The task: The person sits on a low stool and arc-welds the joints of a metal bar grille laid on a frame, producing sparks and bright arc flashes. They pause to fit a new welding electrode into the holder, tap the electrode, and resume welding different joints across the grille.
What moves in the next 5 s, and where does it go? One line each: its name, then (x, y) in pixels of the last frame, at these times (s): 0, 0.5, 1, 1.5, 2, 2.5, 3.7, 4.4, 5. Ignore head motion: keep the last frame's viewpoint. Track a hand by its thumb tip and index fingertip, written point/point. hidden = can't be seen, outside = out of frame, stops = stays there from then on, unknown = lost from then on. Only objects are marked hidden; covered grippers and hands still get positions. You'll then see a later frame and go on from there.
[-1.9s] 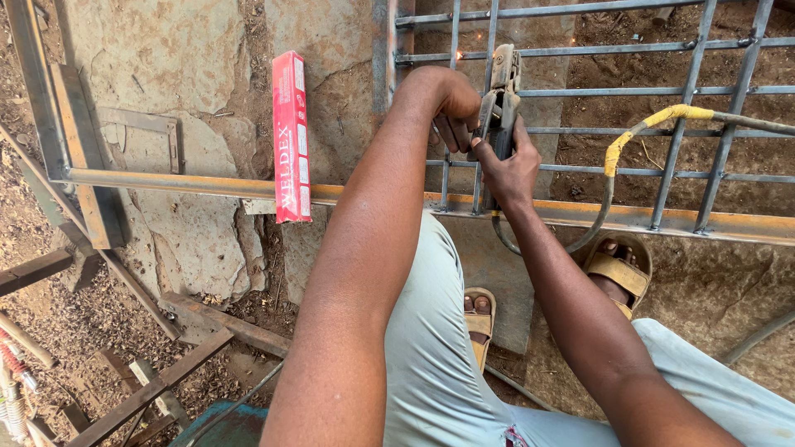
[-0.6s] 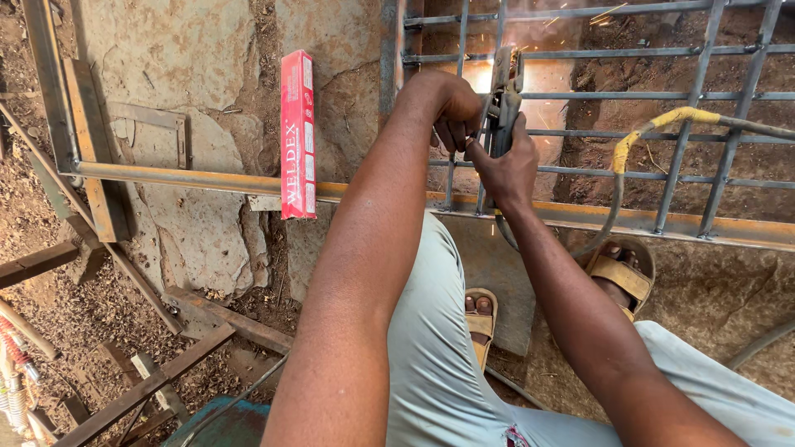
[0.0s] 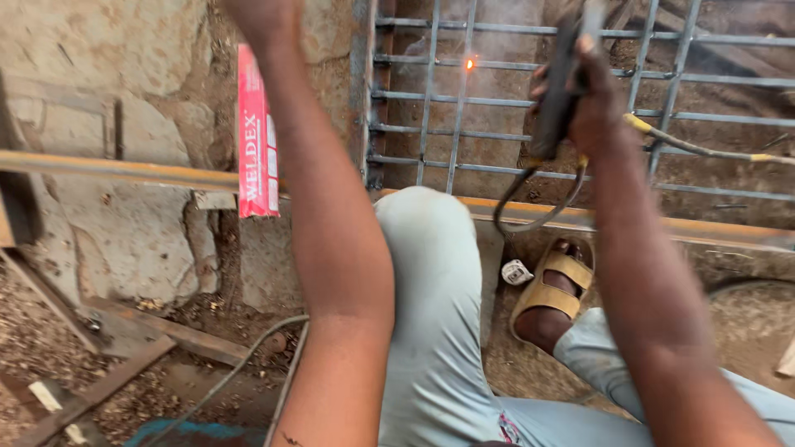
welding electrode holder with cable: (565, 75) (592, 81) (690, 48) (641, 89) (623, 78) (617, 87) (630, 48) (639, 64) (555, 131)
long gray welding electrode: hidden hidden hidden hidden (273, 264) (289, 305) (358, 75) (392, 79) (433, 119)
right hand: (568, 63)/(555, 51) (588, 103)/(611, 73) (657, 96)/(702, 71) (613, 147)/(663, 108) (601, 140)/(648, 105) (602, 138)/(627, 111) (597, 117)/(638, 77) (618, 116)/(664, 97) (537, 170)/(558, 153)

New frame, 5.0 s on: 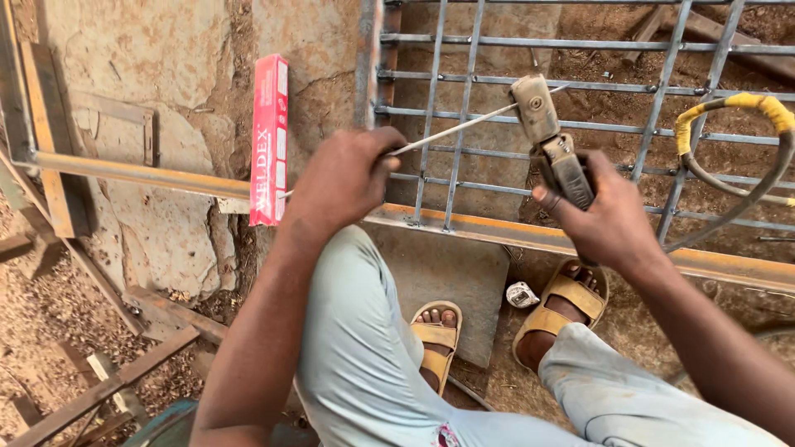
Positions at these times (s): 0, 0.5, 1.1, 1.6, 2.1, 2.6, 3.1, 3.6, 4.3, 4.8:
welding electrode holder with cable: (556, 154) (549, 173) (574, 181) (558, 191) (552, 196) (541, 184) (610, 173) (550, 280) (424, 295) (430, 242)
long gray welding electrode: (416, 144) (415, 141) (408, 117) (382, 120) (379, 150) (383, 154) (495, 60) (490, 135) (412, 187) (405, 167)
left hand: (398, 157)/(402, 144) (456, 135)/(446, 134) (443, 118)/(441, 113) (434, 123)/(429, 122) (431, 140)/(420, 138) (437, 146)/(427, 141) (394, 182)/(395, 139) (451, 341)/(449, 305) (401, 350)/(393, 322) (406, 349)/(389, 316)
right hand: (532, 196)/(562, 176) (532, 202)/(548, 189) (568, 218)/(552, 209) (548, 226)/(542, 216) (534, 220)/(543, 211) (529, 212)/(537, 202) (574, 229)/(596, 167) (492, 322)/(541, 277) (392, 325)/(437, 299) (399, 271)/(425, 241)

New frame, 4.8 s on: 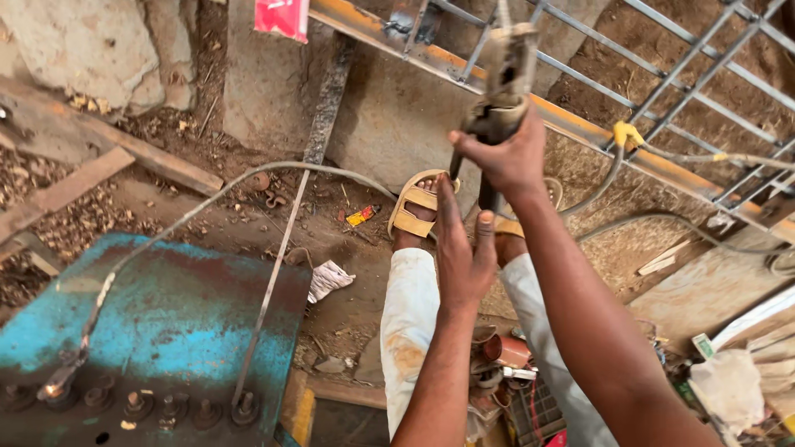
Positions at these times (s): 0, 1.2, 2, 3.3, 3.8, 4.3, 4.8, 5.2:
welding electrode holder with cable: (501, 109) (510, 102) (508, 122) (527, 120) (481, 118) (657, 121) (536, 116) (525, 126)
long gray welding electrode: (503, 10) hidden (507, 36) hidden hidden hidden hidden (546, 39)
left hand: (492, 214)/(443, 177) (498, 217)/(454, 181) (500, 218)/(452, 182) (492, 218)/(463, 179) (482, 214)/(455, 178) (492, 214)/(466, 178) (504, 213)/(447, 175) (507, 214)/(452, 174)
right hand: (459, 133)/(490, 106) (465, 129)/(504, 85) (462, 149)/(497, 117) (490, 140)/(521, 110) (464, 153)/(501, 114) (658, 120)/(634, 110) (497, 124)/(517, 111) (485, 138)/(507, 122)

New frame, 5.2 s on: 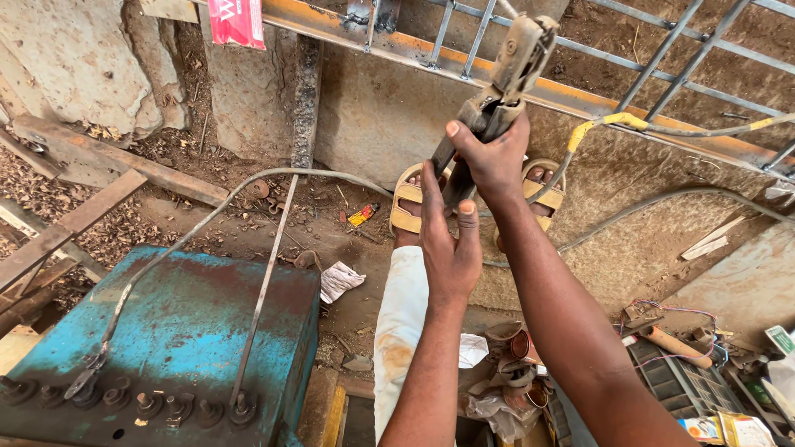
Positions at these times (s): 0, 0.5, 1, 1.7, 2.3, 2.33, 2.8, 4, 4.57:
welding electrode holder with cable: (497, 106) (503, 92) (503, 91) (495, 97) (471, 98) (468, 100) (472, 99) (479, 95) (478, 96)
long gray welding electrode: (506, 6) hidden hidden hidden (463, 5) (459, 5) (465, 9) (475, 4) (474, 6)
right hand: (452, 124)/(480, 103) (456, 108)/(482, 91) (460, 109)/(481, 95) (453, 123)/(482, 90) (430, 126)/(464, 83) (429, 128)/(463, 84) (431, 127)/(464, 85) (436, 122)/(467, 88) (434, 125)/(466, 92)

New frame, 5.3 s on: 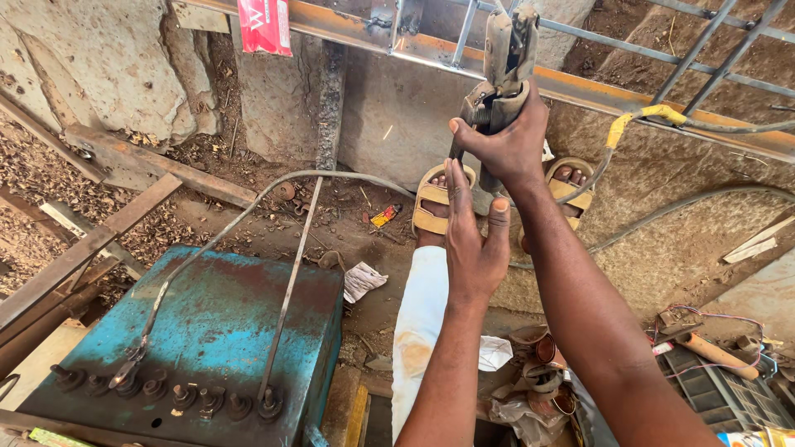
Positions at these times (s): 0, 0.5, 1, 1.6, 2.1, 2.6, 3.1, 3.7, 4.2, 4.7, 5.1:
welding electrode holder with cable: (502, 92) (507, 89) (473, 117) (452, 107) (444, 103) (438, 100) (437, 98) (435, 96) (434, 93) (434, 89) (432, 84)
long gray welding electrode: (499, 5) (494, 14) (489, 22) (463, 18) (450, 17) (444, 16) (441, 16) (436, 17) (434, 15) hidden hidden
left hand: (506, 200)/(451, 163) (503, 201)/(450, 162) (470, 198)/(438, 156) (473, 196)/(436, 163) (459, 198)/(434, 161) (450, 198)/(434, 160) (447, 196)/(431, 160) (446, 196)/(430, 163) (447, 195)/(432, 162) (442, 197)/(432, 154) (438, 198)/(435, 151)
right hand: (457, 121)/(490, 89) (458, 121)/(492, 84) (439, 154)/(486, 122) (427, 142)/(469, 106) (422, 139)/(461, 103) (422, 139)/(459, 103) (422, 137)/(459, 100) (421, 135)/(457, 100) (421, 134)/(458, 93) (419, 128)/(457, 93) (419, 125)/(456, 90)

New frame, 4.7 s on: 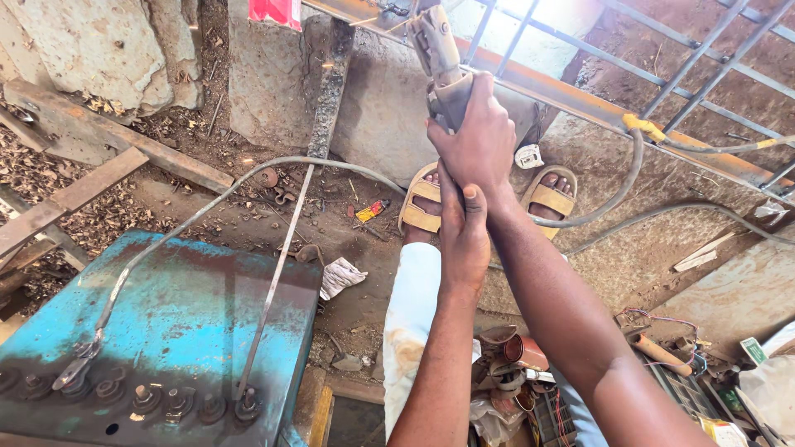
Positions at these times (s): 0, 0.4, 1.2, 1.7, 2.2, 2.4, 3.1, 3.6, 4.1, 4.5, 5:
welding electrode holder with cable: (448, 82) (447, 77) (427, 77) (425, 72) (424, 71) (425, 71) (425, 67) (425, 63) (424, 68) (509, 156) (519, 176)
long gray welding electrode: hidden hidden hidden hidden hidden hidden hidden hidden hidden (503, 39) (521, 64)
left hand: (468, 189)/(443, 148) (465, 189)/(447, 144) (453, 186)/(435, 146) (449, 185)/(435, 148) (449, 185)/(434, 148) (448, 184)/(435, 146) (445, 184)/(438, 143) (445, 181)/(442, 138) (441, 182)/(429, 154) (454, 188)/(453, 165) (472, 195)/(476, 187)
right hand: (429, 120)/(472, 89) (429, 117)/(472, 86) (413, 119)/(451, 86) (413, 116)/(450, 83) (412, 115)/(450, 82) (413, 115)/(451, 83) (414, 113)/(450, 79) (414, 109)/(452, 76) (410, 112)/(449, 79) (456, 183)/(497, 151) (475, 199)/(512, 168)

